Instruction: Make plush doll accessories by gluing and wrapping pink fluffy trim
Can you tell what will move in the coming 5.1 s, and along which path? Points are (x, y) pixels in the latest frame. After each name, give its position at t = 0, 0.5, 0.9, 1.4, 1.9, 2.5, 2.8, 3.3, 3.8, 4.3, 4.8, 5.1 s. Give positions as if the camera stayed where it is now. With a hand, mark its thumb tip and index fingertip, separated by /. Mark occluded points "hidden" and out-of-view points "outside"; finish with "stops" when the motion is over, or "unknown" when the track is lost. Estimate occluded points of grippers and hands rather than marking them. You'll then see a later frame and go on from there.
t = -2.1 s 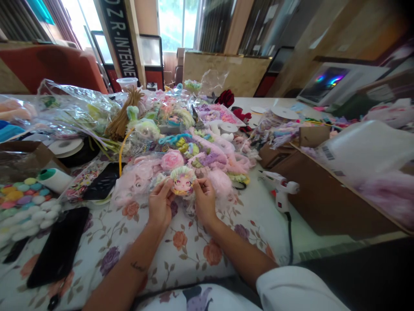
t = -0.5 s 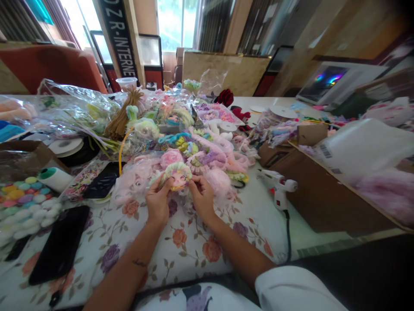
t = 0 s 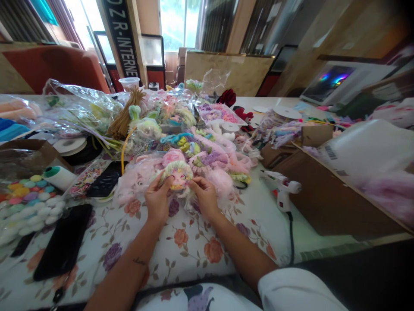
plush doll head with painted face: (178, 180) (180, 180) (182, 181) (182, 182) (183, 183) (183, 183) (183, 183) (173, 176) (150, 172) (149, 171) (122, 217) (124, 215)
pale green braided yarn wig: (177, 168) (189, 162) (192, 166) (183, 166) (191, 113) (178, 109) (175, 110) hidden hidden hidden hidden hidden
ball of fluffy pink yarn: (219, 181) (219, 181) (219, 181) (219, 181) (219, 181) (219, 181) (219, 181) (219, 181) (219, 181) (213, 172) (216, 181) (219, 183)
left hand: (173, 177)/(166, 169) (175, 177)/(168, 169) (177, 179)/(171, 169) (176, 178)/(171, 168) (178, 177)/(166, 169) (177, 175)/(172, 173) (177, 176)/(172, 174) (164, 173)/(158, 169) (144, 170)/(138, 168) (143, 168)/(136, 166) (123, 211)/(121, 196) (121, 205)/(119, 200)
right hand: (189, 180)/(191, 183) (196, 179)/(194, 173) (227, 151)/(229, 138) (194, 166)/(190, 161) (208, 109)/(208, 115) (183, 105)/(185, 107) (180, 110)/(186, 110) (194, 146)/(191, 142) (191, 194)/(191, 180) (224, 173)/(220, 167) (222, 172)/(221, 170) (250, 166)/(252, 165)

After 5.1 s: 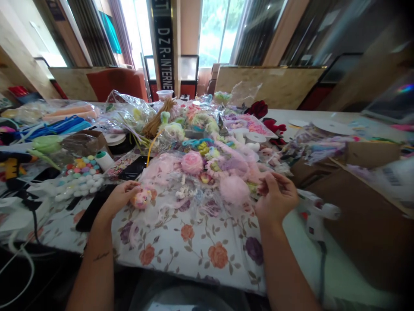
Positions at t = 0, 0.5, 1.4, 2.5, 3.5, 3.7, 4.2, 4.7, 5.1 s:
blue and white braided yarn wig: (196, 194) (196, 194) (210, 193) (187, 160) (212, 147) (218, 116) hidden hidden hidden
clear plastic ruler: hidden hidden (232, 221) (216, 220) hidden hidden hidden hidden hidden
left hand: (143, 189)/(141, 186) (191, 181)/(195, 180) (200, 182)/(196, 187) (179, 158)/(178, 146) (205, 141)/(209, 135) (213, 113)/(214, 110) unknown
right hand: (269, 174)/(272, 174) (257, 175)/(257, 174) (245, 185)/(245, 188) (212, 190)/(204, 197) (197, 178)/(190, 185) (197, 177)/(190, 185) (199, 177)/(189, 187) (194, 179)/(188, 186) (194, 183)/(187, 189)

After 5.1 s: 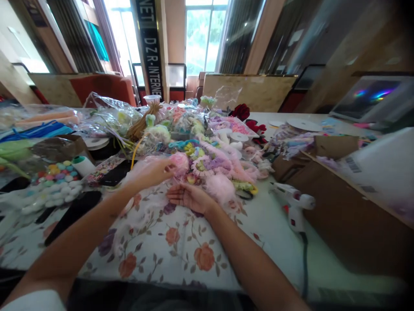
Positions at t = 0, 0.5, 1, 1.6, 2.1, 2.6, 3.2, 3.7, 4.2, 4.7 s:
ball of fluffy pink yarn: (220, 188) (220, 188) (220, 188) (232, 185) (234, 190) (233, 189) (233, 197) stops
clear plastic ruler: hidden hidden (200, 216) (217, 226) (235, 243) (242, 252) (209, 206) (193, 212) (187, 211) (188, 208)
left hand: (174, 173)/(178, 169) (184, 198)/(183, 202) (183, 195)/(181, 197) (161, 188)/(162, 187) (164, 198)/(166, 197) (163, 181)/(164, 190) (161, 194)/(165, 193) (163, 182)/(162, 188) (161, 179)/(159, 185) (185, 207)/(184, 215)
right hand: (180, 186)/(172, 191) (198, 182)/(192, 189) (198, 187)/(191, 195) (217, 187)/(215, 191) (221, 199)/(224, 209) (224, 184)/(218, 195) (206, 185)/(200, 186) (201, 185)/(199, 189) (194, 189)/(196, 194) (191, 188)/(192, 192)

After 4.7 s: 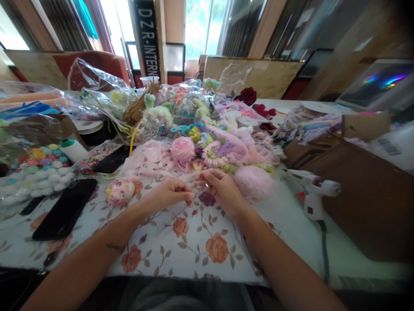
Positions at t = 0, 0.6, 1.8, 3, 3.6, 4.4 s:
clear plastic ruler: (199, 195) (204, 203) (189, 198) (189, 198) (189, 198) hidden
left hand: (195, 194)/(193, 202) (204, 218)/(204, 208) (167, 180)/(165, 183) (170, 203)/(176, 192) (167, 196)/(168, 192) (137, 148)/(140, 149)
right hand: (203, 173)/(202, 177) (211, 169)/(209, 174) (208, 179)/(210, 183) (206, 210)/(199, 191) (202, 199)/(200, 192) (207, 177)/(206, 180)

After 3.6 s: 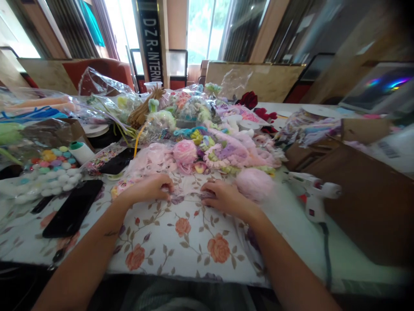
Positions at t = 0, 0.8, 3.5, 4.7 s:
left hand: (170, 197)/(171, 193) (142, 150)/(145, 151) unknown
right hand: (205, 200)/(202, 194) (209, 178)/(208, 182) (202, 182)/(201, 186) (223, 174)/(222, 184)

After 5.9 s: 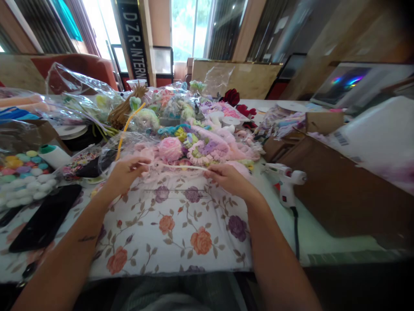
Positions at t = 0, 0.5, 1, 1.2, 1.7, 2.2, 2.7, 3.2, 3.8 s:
pale pink pipe cleaner: (180, 168) (178, 171) (175, 185) stops
left hand: (149, 166)/(151, 161) (154, 172)/(158, 168) (153, 185)/(153, 187) (153, 186)/(153, 187) (149, 186)/(151, 187) (150, 187)/(151, 188) (151, 186)/(150, 189) (151, 187)/(150, 189) (166, 187)/(172, 187)
right hand: (207, 172)/(208, 180) (204, 175)/(207, 185) (199, 183)/(194, 184) (198, 182)/(195, 184) (196, 184)/(198, 186) (201, 183)/(200, 185) (211, 187)/(208, 190) (212, 188)/(210, 190) (200, 180)/(200, 182)

